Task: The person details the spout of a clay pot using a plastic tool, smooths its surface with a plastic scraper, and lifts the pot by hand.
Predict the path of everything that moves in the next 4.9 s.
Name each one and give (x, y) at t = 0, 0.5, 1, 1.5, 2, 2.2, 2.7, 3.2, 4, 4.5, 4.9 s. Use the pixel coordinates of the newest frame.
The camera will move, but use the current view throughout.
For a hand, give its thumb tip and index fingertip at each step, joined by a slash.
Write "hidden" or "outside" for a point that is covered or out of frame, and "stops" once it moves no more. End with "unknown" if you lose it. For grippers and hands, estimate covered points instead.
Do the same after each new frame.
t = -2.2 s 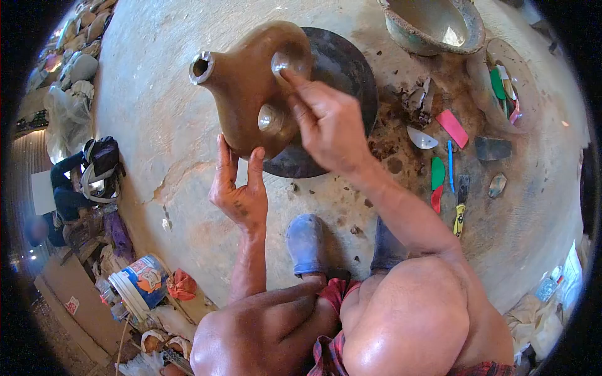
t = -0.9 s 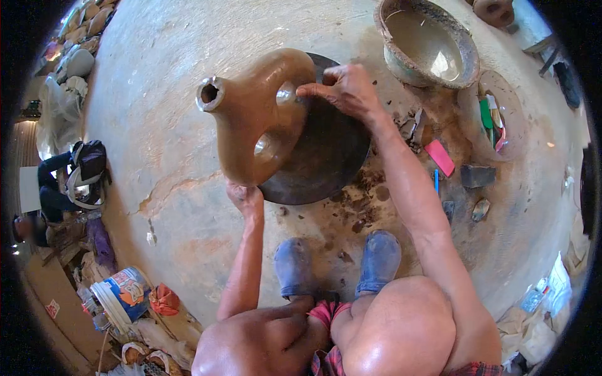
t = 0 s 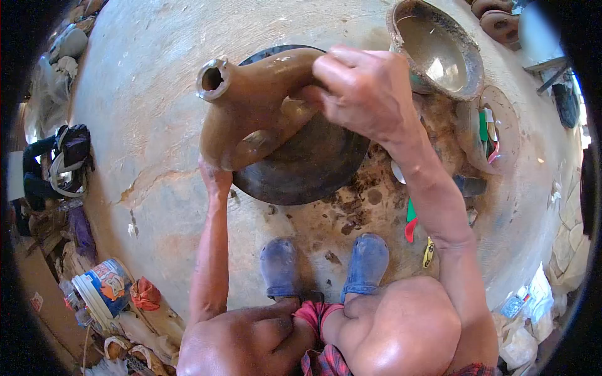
brown clay pot with spout and two holes: (259, 108) (272, 106) (276, 109) (258, 114) (257, 114) (259, 114) (261, 114) (288, 112) (287, 120) (255, 126) (257, 130)
round black pottery wheel: (296, 127) (285, 127) stops
left hand: (230, 146)/(221, 135) (226, 143)/(204, 124) (217, 138)/(208, 124) (215, 137)/(207, 122) (216, 133)/(209, 120) (217, 133)/(211, 120) (217, 126)/(212, 113) (217, 118)/(215, 106) (217, 138)/(211, 127) (227, 165)/(215, 156) (231, 167)/(217, 159)
right hand: (319, 85)/(327, 78) (336, 94)/(358, 99) (222, 118)/(240, 35) (259, 96)/(239, 47) (230, 128)/(200, 67) (229, 118)/(207, 64) (230, 134)/(205, 62) (213, 94)/(211, 29) (207, 120)/(203, 60) (192, 103)/(218, 54) (214, 119)/(220, 55)

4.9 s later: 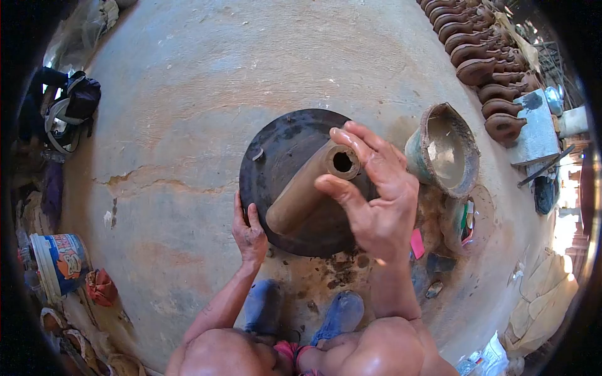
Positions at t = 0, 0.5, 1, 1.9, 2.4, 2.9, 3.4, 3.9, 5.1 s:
brown clay pot with spout and two holes: (309, 188) (310, 183) (317, 178) (320, 168) (319, 173) (362, 192) (359, 189) (357, 196) (287, 163)
thin blue plastic tool: (406, 270) (406, 270) (406, 270) (406, 270) (406, 270) (406, 270) (408, 265) (456, 267) (391, 191)
left hand: (253, 205)/(238, 191) (246, 187)/(237, 168) (247, 189)/(237, 171) (254, 133)/(251, 124) (239, 144)/(221, 110) (349, 169)/(312, 87) (339, 157)/(286, 98) (358, 171)/(307, 118) (355, 185)/(335, 135)
right hand: (319, 182)/(345, 133) (328, 193)/(326, 135) (348, 192)/(370, 169) (382, 162)/(392, 132) (351, 174)/(352, 136) (450, 231)/(444, 236) (401, 274)/(407, 276) (446, 261)/(443, 266) (374, 167)/(382, 173)

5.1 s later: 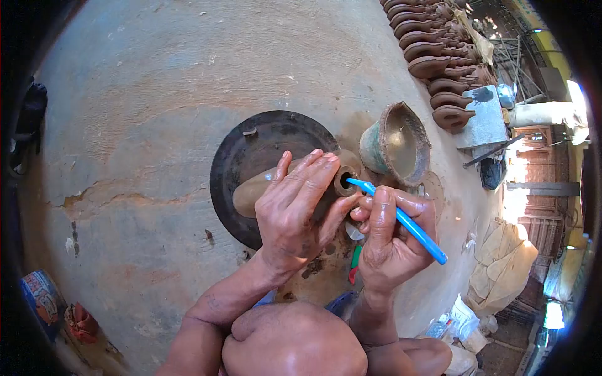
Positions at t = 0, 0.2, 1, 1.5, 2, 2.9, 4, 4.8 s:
brown clay pot with spout and two holes: (287, 183) (283, 184) (284, 185) (306, 177) (317, 181) (319, 176) (305, 180) (310, 189)
thin blue plastic tool: (399, 216) (393, 213) (396, 194) (402, 174) (408, 169) (410, 183) (409, 193) (404, 189)
left hand: (349, 199)/(335, 159) (346, 202)/(336, 159) (345, 202)/(342, 158) (341, 202)/(351, 155) (336, 205)/(363, 152) (351, 201)/(355, 154) (351, 215)/(349, 165) (341, 213)/(352, 169)
right hand: (377, 192)/(381, 194) (372, 188)/(378, 192) (370, 176)/(376, 172) (372, 165)/(373, 161) (371, 162)/(374, 160) (380, 170)/(380, 167) (378, 179)/(381, 177) (368, 182)/(368, 181)

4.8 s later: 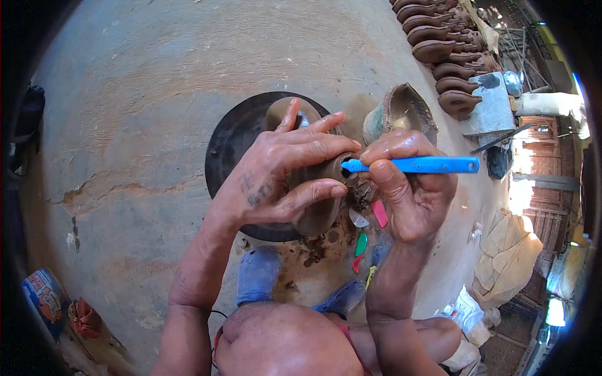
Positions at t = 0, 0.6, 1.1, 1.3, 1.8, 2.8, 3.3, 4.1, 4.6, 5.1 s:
brown clay pot with spout and two holes: (306, 169) (318, 162) (318, 193) (323, 166) (323, 166) (308, 152) (310, 154) (317, 163) (311, 169) (322, 161)
thin blue plastic tool: (411, 165) (451, 194) (438, 201) (429, 194) (362, 232) stops
left hand: (340, 196)/(352, 147) (333, 200)/(341, 174) (323, 184)/(339, 166) (236, 139)/(260, 114) (340, 200)/(338, 127) (341, 189)/(338, 137) (342, 190)/(339, 136) (348, 194)/(340, 127) (339, 180)/(342, 133) (320, 172)/(325, 127)
right hand: (368, 158)/(369, 157) (442, 188)/(440, 186) (427, 194)/(426, 194) (417, 187)/(415, 192) (382, 209)/(379, 217) (338, 151)/(344, 147) (380, 136)/(373, 139) (377, 128)/(370, 119) (397, 175)/(390, 150) (419, 219)/(419, 216)

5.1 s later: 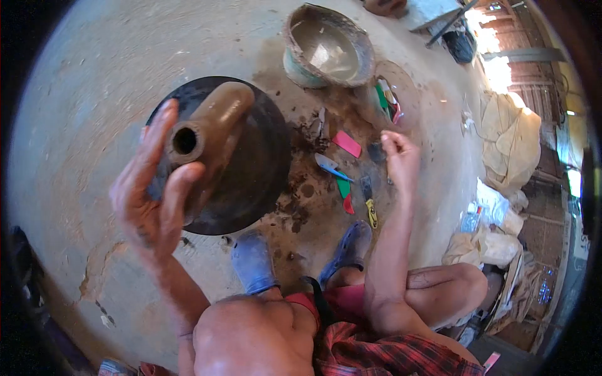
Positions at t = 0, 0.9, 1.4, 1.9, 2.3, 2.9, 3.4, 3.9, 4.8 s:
brown clay pot with spout and two holes: (209, 141) (169, 156) (185, 161) (208, 157) (223, 156) (220, 149) (225, 144) (224, 152) (223, 153)
small clay-stained cloth: hidden (395, 172) (425, 132) (346, 61) (350, 36) (125, 164) (75, 176) (84, 189) (86, 183)
left hand: (195, 161)/(172, 117) (133, 159)/(134, 152) (136, 163)/(138, 155) (143, 179)/(140, 171) (140, 179)/(139, 174) (146, 163)/(151, 161) (167, 218)/(160, 215) (192, 228)/(182, 225) (182, 213)/(187, 216)
right hand: (385, 135)/(385, 132) (395, 175)/(400, 174) (417, 133)/(417, 133) (342, 60)/(348, 56) (361, 44)/(362, 44) (248, 149)/(201, 122) (243, 133)/(197, 109) (225, 155)/(185, 133) (219, 156)/(182, 132)

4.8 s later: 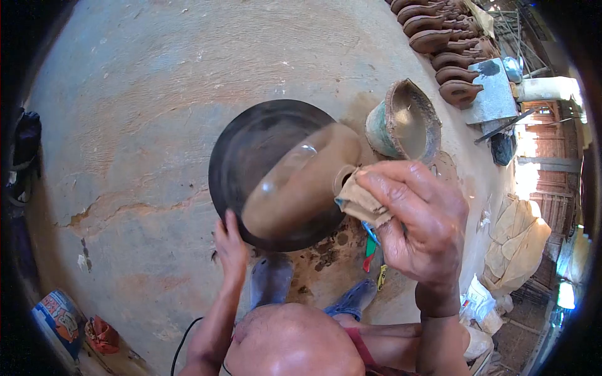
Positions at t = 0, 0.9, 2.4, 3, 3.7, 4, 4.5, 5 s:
small clay-stained cloth: (362, 199) (360, 197) (368, 209) (359, 202) (366, 192) (358, 206) (368, 192) (396, 195)
left hand: (233, 212)/(231, 215) (233, 220)/(239, 229) (210, 172)/(216, 179) (235, 223)/(234, 222) (233, 222)/(228, 218) (262, 243)/(268, 251) (247, 235)/(250, 237) (202, 193)/(201, 186)
right hand: (372, 206)/(365, 178) (377, 213)/(367, 173) (384, 229)/(364, 192) (380, 219)/(357, 178) (384, 213)/(365, 171) (376, 229)/(355, 188) (383, 214)/(366, 173) (391, 202)/(395, 172)

